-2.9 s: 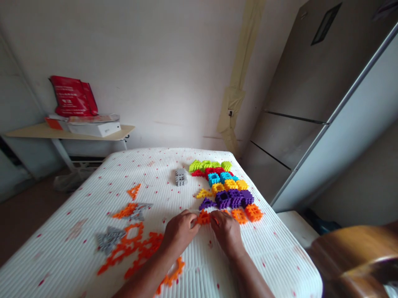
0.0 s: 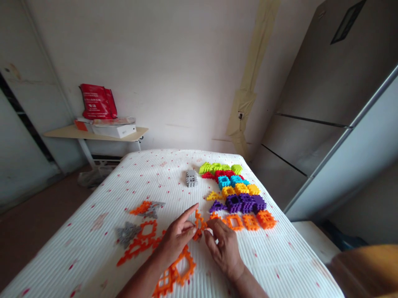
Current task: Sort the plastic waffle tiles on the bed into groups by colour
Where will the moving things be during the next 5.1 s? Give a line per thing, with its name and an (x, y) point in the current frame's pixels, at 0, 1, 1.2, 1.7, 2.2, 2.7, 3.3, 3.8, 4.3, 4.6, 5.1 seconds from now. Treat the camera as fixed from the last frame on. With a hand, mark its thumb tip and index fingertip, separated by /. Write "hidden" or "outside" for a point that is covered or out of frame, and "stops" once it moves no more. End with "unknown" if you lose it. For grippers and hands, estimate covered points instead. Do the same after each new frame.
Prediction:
orange triangular waffle tile: (199, 223) (204, 229) (205, 226) (208, 223) (215, 218) stops
orange triangular waffle tile: (141, 208) (141, 208) (141, 208) (141, 208) (141, 208) (141, 208) (141, 208) (141, 208) (140, 208) (142, 204) (158, 210)
left hand: (196, 228)/(197, 206) (190, 230)/(199, 229) (190, 229)/(196, 231) (194, 230)/(199, 232) (192, 226)/(197, 224) (191, 226)/(196, 224) (191, 227)/(196, 225) (176, 217)/(181, 215) (134, 216)/(143, 205) (136, 208)/(140, 206) unknown
right hand: (208, 231)/(204, 230) (212, 226)/(209, 234) (212, 229)/(211, 226) (218, 227)/(213, 228) (228, 219)/(223, 221) (226, 218)/(222, 225) (226, 220)/(222, 226) (226, 221)/(221, 218) (223, 223)/(218, 223) (222, 225)/(217, 226) (217, 227)/(212, 229)

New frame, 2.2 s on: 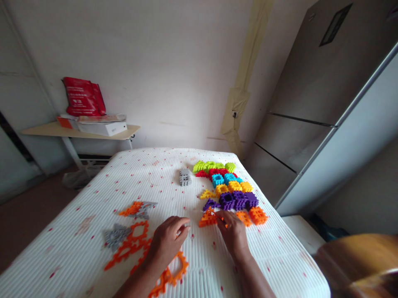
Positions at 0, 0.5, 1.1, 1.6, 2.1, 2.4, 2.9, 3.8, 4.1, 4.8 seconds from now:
orange triangular waffle tile: (131, 209) (131, 209) (131, 209) (131, 209) (130, 209) (132, 205) (150, 212) (192, 228) (194, 229) (191, 225)
left hand: (185, 226)/(190, 223) (184, 226)/(189, 223) (184, 226)/(189, 224) (169, 217)/(173, 214) (124, 217)/(134, 206) (126, 210)/(130, 207) unknown
right hand: (221, 217)/(216, 219) (219, 216)/(215, 223) (219, 218)/(215, 225) (219, 219)/(215, 216) (217, 221)/(211, 221) (215, 223)/(210, 225) (210, 226)/(205, 227) (202, 230)/(200, 233) (203, 227)/(202, 231) (202, 233)/(197, 226)

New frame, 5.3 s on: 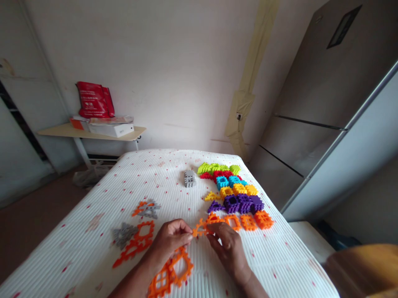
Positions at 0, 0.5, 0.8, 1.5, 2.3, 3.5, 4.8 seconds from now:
orange triangular waffle tile: (200, 228) (216, 215) (213, 218) (213, 219) (210, 220) (210, 220) hidden
orange triangular waffle tile: (139, 209) (139, 209) (139, 209) (139, 209) (136, 211) (181, 213) (213, 217)
left hand: (192, 235)/(189, 236) (189, 230)/(187, 229) (189, 230)/(188, 230) (188, 230)/(187, 231) (146, 209)/(153, 205) (172, 216)/(175, 213) (189, 229)/(193, 224)
right hand: (210, 234)/(206, 230) (228, 217)/(224, 216) (224, 218)/(220, 220) (224, 220)/(220, 222) (225, 222)/(221, 220) (211, 229)/(204, 225) (225, 219)/(220, 218)

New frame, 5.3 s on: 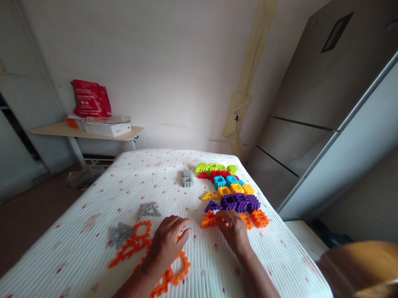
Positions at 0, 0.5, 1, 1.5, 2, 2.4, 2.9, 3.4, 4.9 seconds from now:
orange triangular waffle tile: (210, 218) (209, 218) (209, 218) (209, 218) (210, 218) (211, 218) (210, 218) (201, 219) (201, 219)
grey triangular waffle tile: (150, 208) (150, 208) (150, 208) (150, 208) (150, 208) (150, 208) (150, 208) (152, 208) (174, 221)
grey triangular waffle tile: (145, 213) (145, 213) (145, 213) (145, 213) (145, 213) (145, 213) (145, 213) (151, 213) (165, 223)
left hand: (186, 228)/(190, 224) (185, 228)/(190, 225) (185, 227)/(189, 226) (197, 227)/(199, 222) (201, 223)/(199, 228) (200, 221)/(200, 228) (202, 223)/(201, 227) (148, 213)/(156, 201) (173, 225)/(179, 212)
right hand: (221, 219)/(216, 219) (221, 220)/(215, 220) (222, 220)/(216, 220) (222, 220)/(217, 218) (224, 221)/(218, 219) (224, 221)/(218, 219) (223, 221)/(218, 218) (226, 217)/(222, 216) (187, 226)/(182, 227)

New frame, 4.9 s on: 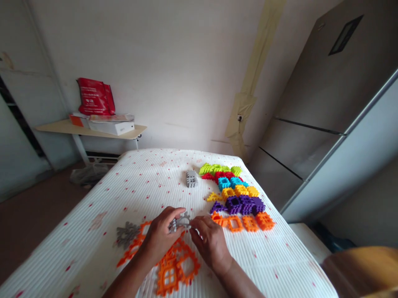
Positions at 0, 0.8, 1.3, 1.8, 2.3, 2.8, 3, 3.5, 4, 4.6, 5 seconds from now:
grey triangular waffle tile: (182, 222) (189, 215) (186, 196) (186, 196) (187, 196) hidden hidden hidden hidden hidden hidden
grey triangular waffle tile: (175, 224) (156, 215) (146, 222) (150, 219) (161, 219) (167, 207) (172, 207) (183, 198) (188, 193) stops
left hand: (179, 226)/(185, 212) (170, 210)/(168, 208) (143, 198)/(159, 201) (154, 201)/(161, 204) (163, 206)/(163, 204) (159, 205)/(164, 205) (168, 208)/(168, 208) stops
right hand: (194, 227)/(188, 228) (200, 218)/(194, 222) (195, 194)/(195, 195) unknown

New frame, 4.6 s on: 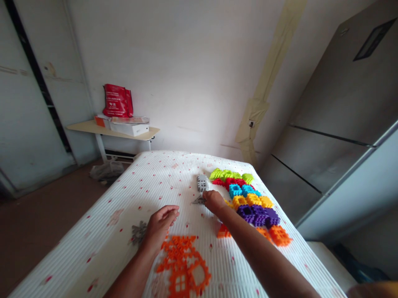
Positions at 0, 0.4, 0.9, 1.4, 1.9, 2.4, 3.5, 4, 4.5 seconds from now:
grey triangular waffle tile: (139, 232) (139, 232) (139, 232) (139, 232) (139, 232) (149, 215) (204, 196) stops
left hand: (179, 210)/(179, 209) (179, 211)/(179, 210) (180, 211)/(180, 210) (176, 209)/(176, 208) (124, 243)/(139, 227) (145, 225)/(147, 227) (157, 219)/(159, 215) stops
right hand: (209, 202)/(204, 200) (210, 200)/(205, 197) (206, 200)/(204, 197) (209, 199)/(205, 197) (202, 208)/(200, 204) (192, 215)/(187, 213) (213, 198)/(208, 197) stops

